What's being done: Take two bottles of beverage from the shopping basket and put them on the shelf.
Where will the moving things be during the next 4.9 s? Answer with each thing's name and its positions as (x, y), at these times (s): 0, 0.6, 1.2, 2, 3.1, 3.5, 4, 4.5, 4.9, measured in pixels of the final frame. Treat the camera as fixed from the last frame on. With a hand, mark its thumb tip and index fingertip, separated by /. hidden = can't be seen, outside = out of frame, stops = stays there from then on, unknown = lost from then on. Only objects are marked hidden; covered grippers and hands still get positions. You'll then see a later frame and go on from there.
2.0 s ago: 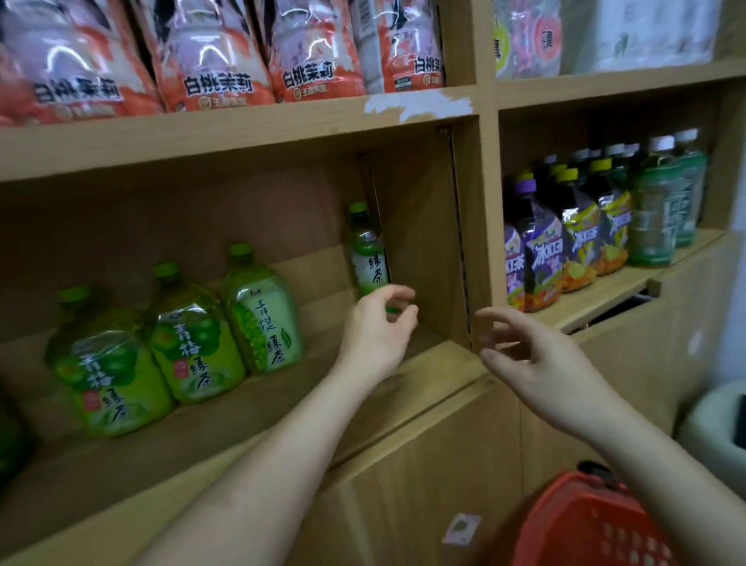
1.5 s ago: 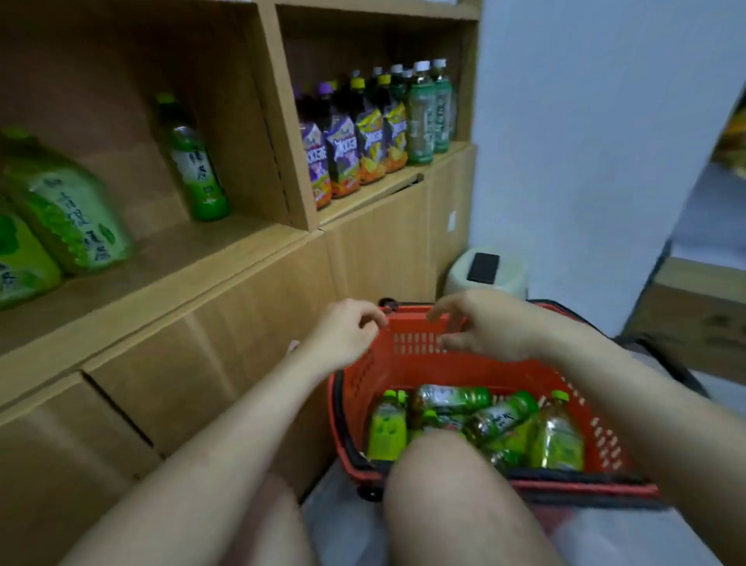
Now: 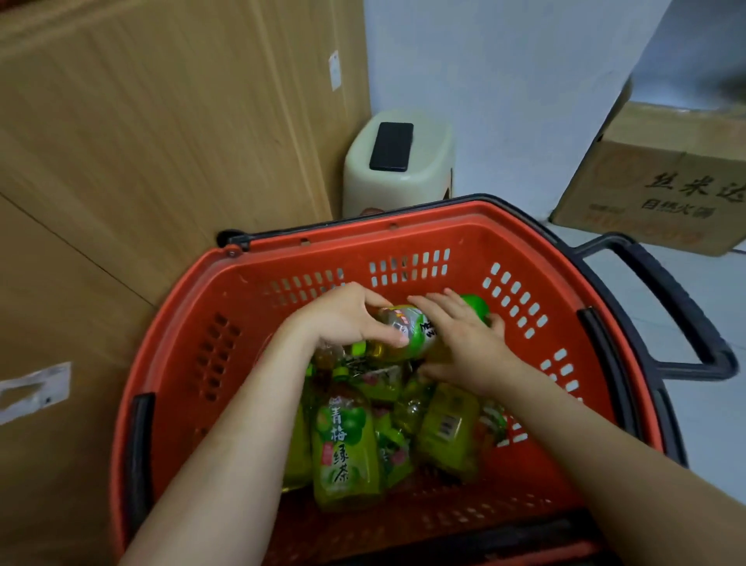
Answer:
small green tea bottle: hidden (360, 344) (368, 321) outside hidden outside hidden hidden hidden
small green tea bottle: (429, 328) (437, 327) (430, 321) (329, 274) hidden hidden outside outside outside
left hand: (414, 345)/(405, 326) (329, 366)/(309, 341) (383, 334)/(354, 300) (4, 227)/outside unknown
right hand: (421, 368)/(410, 293) (409, 342)/(437, 310) (411, 339)/(433, 298) (274, 219)/(290, 199) unknown

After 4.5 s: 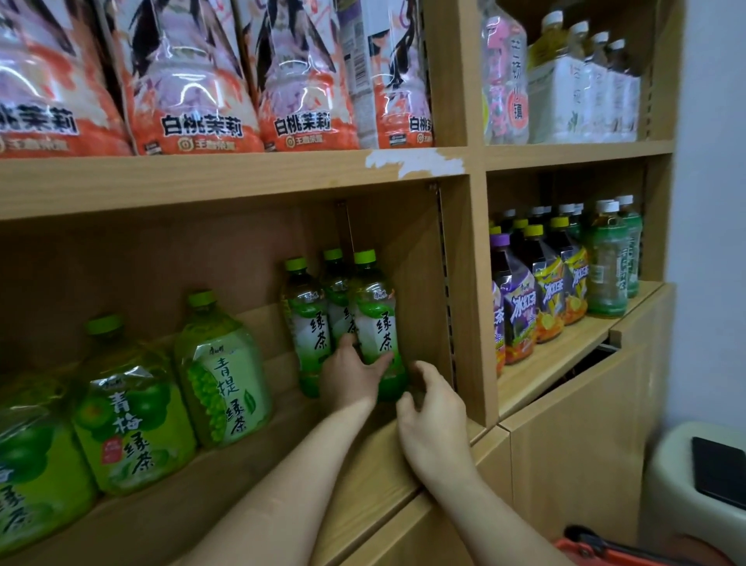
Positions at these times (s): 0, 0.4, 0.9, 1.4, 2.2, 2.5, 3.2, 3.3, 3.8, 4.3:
slim green plum tea bottle: outside outside outside outside outside outside outside outside outside (498, 475)
left hand: (391, 349)/(356, 339) (381, 356)/(342, 338) (345, 358)/(313, 327) (472, 409)/(486, 394) outside outside outside outside outside outside/(433, 443)
right hand: (405, 390)/(413, 352) (387, 386)/(399, 354) (394, 378)/(404, 347) (513, 483)/(499, 452) outside outside outside outside outside outside

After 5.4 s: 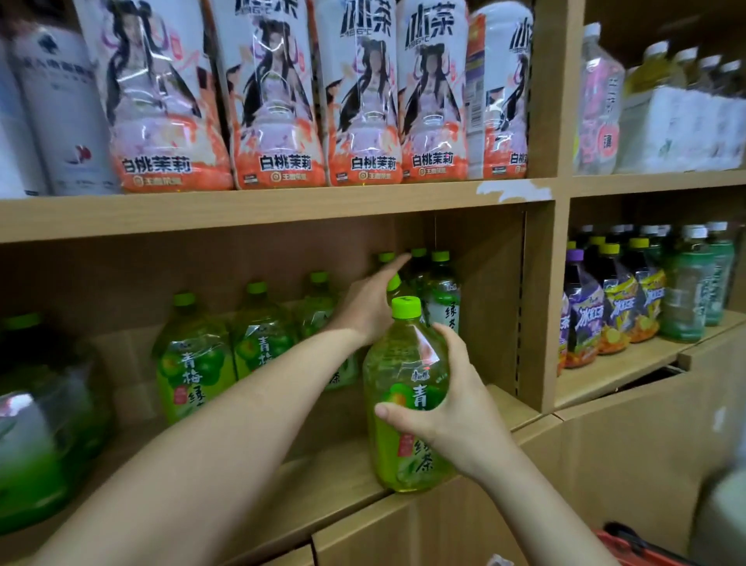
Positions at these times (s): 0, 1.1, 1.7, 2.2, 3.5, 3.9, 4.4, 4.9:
slim green plum tea bottle: (394, 301) (414, 325) (414, 325) (414, 325) (410, 316) (408, 317) (403, 325) (403, 325)
large green plum tea bottle: (408, 399) (355, 391) (193, 402) (187, 389) stops
left hand: (392, 314)/(407, 253) (372, 409)/(324, 320) (225, 446)/(138, 362) (208, 433)/(133, 360) (413, 341)/(401, 333) (408, 338)/(387, 317) (663, 432)/(690, 444) outside
right hand: (375, 413)/(430, 319) (353, 445)/(387, 367) (248, 465)/(249, 388) (286, 446)/(289, 401) (440, 386)/(438, 333) (462, 388)/(453, 345) outside outside

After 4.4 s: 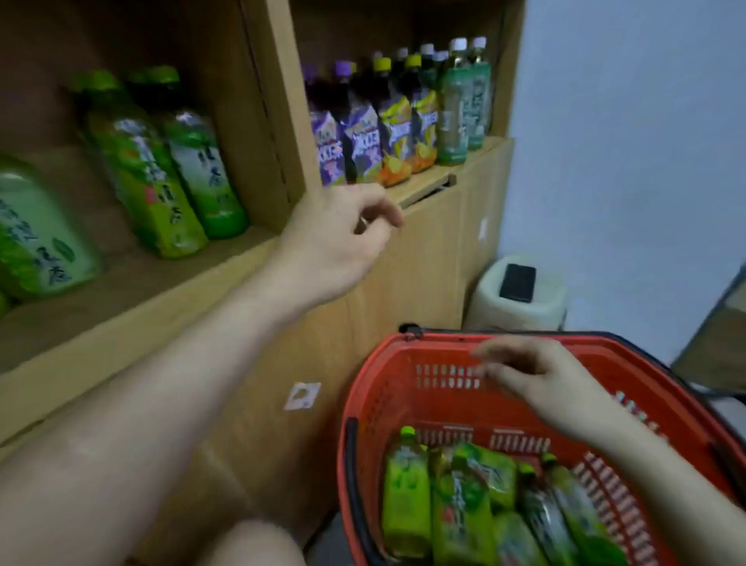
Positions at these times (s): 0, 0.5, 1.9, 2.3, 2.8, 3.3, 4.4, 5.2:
large green plum tea bottle: (462, 513) (462, 513) (477, 499) (465, 397) (97, 222) (3, 248) outside outside
large green plum tea bottle: (407, 496) (422, 505) (572, 442) (562, 421) (331, 210) (152, 211) (130, 213) (135, 219)
left hand: (382, 221)/(405, 226) (436, 481)/(405, 433) (500, 508)/(447, 447) (493, 439)/(419, 333) (171, 266)/outside (110, 292)/outside outside outside
right hand: (482, 375)/(470, 367) (522, 447)/(508, 438) (538, 424)/(593, 394) (522, 405)/(573, 363) (290, 210)/(365, 126) (93, 220)/(181, 122) outside (83, 247)/(171, 139)

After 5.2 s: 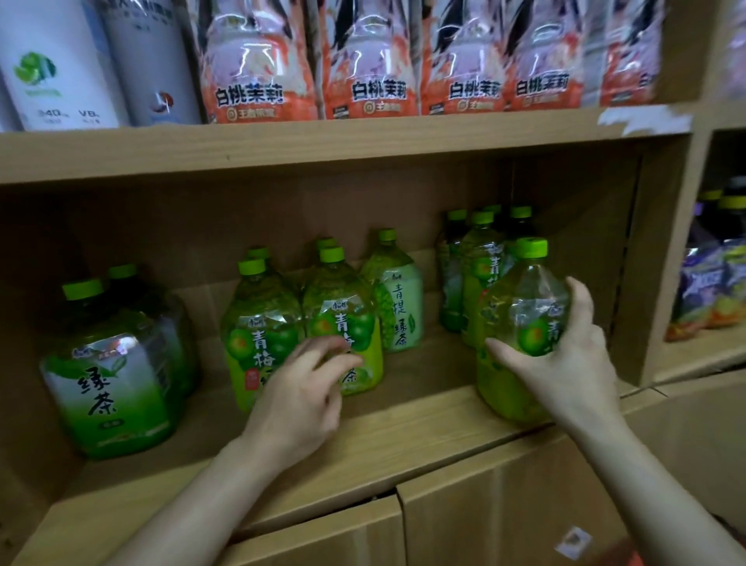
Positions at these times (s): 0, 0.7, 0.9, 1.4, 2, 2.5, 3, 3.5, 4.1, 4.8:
large green plum tea bottle: (525, 333) (413, 312) (409, 310) (400, 311) stops
left hand: (335, 384)/(359, 353) (387, 357)/(376, 308) (372, 357)/(371, 304) (388, 345)/(397, 331) outside outside outside outside outside outside
right hand: (484, 345)/(566, 277) (425, 345)/(446, 320) (424, 342)/(445, 313) (604, 394)/(590, 378) outside outside outside outside outside outside

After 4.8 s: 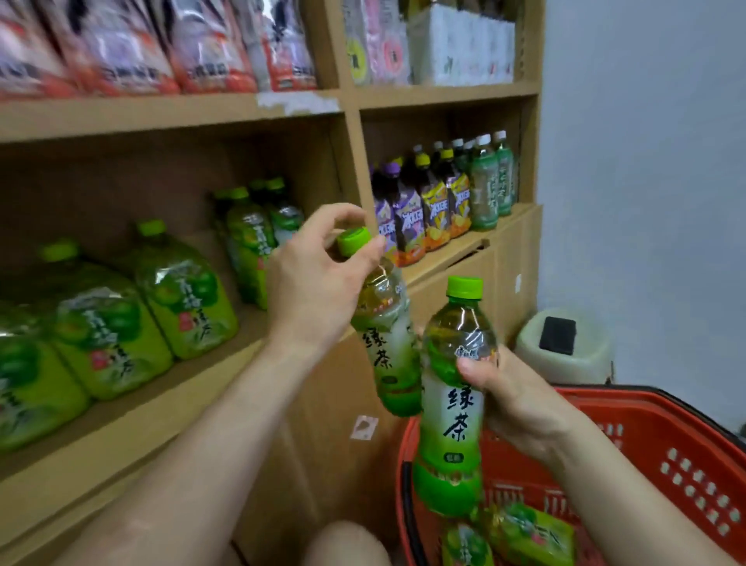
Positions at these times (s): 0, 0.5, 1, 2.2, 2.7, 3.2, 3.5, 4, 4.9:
small green tea bottle: (382, 324) (246, 283) (253, 285) (270, 256) (273, 252) (273, 249) (273, 249) hidden hidden
small green tea bottle: (455, 397) (353, 274) (304, 267) (318, 249) (312, 242) (309, 250) (309, 250) (309, 250) hidden
large green plum tea bottle: (466, 546) (466, 546) (466, 546) (466, 546) (466, 546) (466, 546) (466, 546) outside (541, 551)
large green plum tea bottle: (528, 534) (528, 534) (528, 534) (528, 534) (528, 534) (528, 534) (528, 534) (528, 534) (554, 498)
left hand: (388, 237)/(368, 215) (246, 194)/(225, 189) (283, 328)/(260, 302) (290, 287)/(262, 265) (286, 292)/(267, 257) (279, 281)/(270, 260) (410, 296)/(421, 295) (505, 514)/(478, 495) (574, 515)/(538, 438)
right hand: (452, 373)/(419, 346) (321, 250)/(335, 232) (274, 247)/(290, 219) (318, 278)/(323, 261) (313, 287)/(321, 255) (389, 289)/(376, 277) (566, 377)/(552, 374) (562, 477)/(559, 443) (550, 470)/(569, 460)

